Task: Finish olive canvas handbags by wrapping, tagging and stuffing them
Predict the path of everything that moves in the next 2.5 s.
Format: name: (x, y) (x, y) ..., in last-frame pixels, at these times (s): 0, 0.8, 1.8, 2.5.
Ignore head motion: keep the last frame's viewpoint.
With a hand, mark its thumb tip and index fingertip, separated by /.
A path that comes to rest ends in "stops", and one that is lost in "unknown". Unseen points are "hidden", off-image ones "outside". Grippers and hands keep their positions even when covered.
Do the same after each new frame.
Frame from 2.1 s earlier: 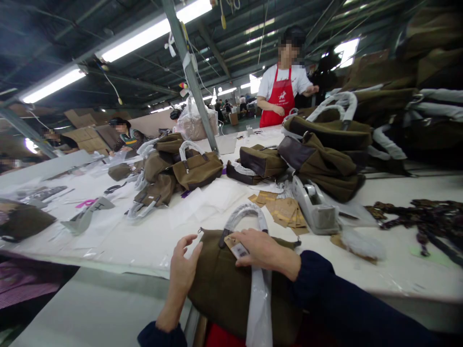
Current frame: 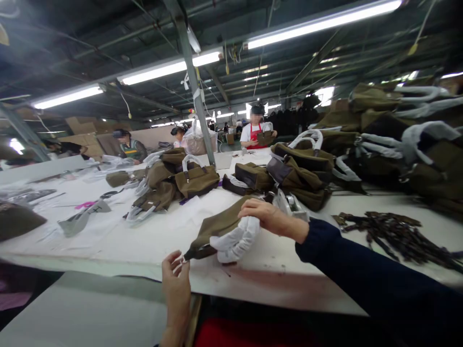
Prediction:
olive canvas handbag with white-wrapped handles: (223, 231) (240, 232) (240, 228) (232, 232)
left hand: (186, 258)/(179, 253) (214, 212)/(215, 218) (219, 215)/(221, 221) (213, 217)/(214, 224)
right hand: (248, 217)/(240, 219) (277, 241)/(262, 234) unknown

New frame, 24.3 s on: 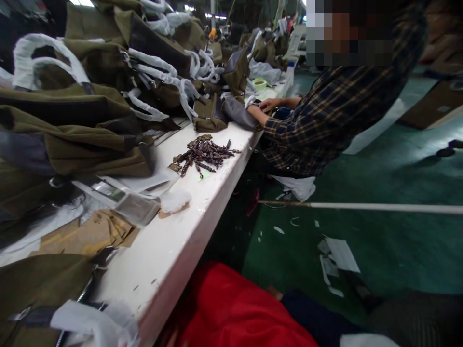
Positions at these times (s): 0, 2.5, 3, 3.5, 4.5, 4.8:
olive canvas handbag with white-wrapped handles: (43, 299) (43, 299) (43, 299) (43, 299) outside outside

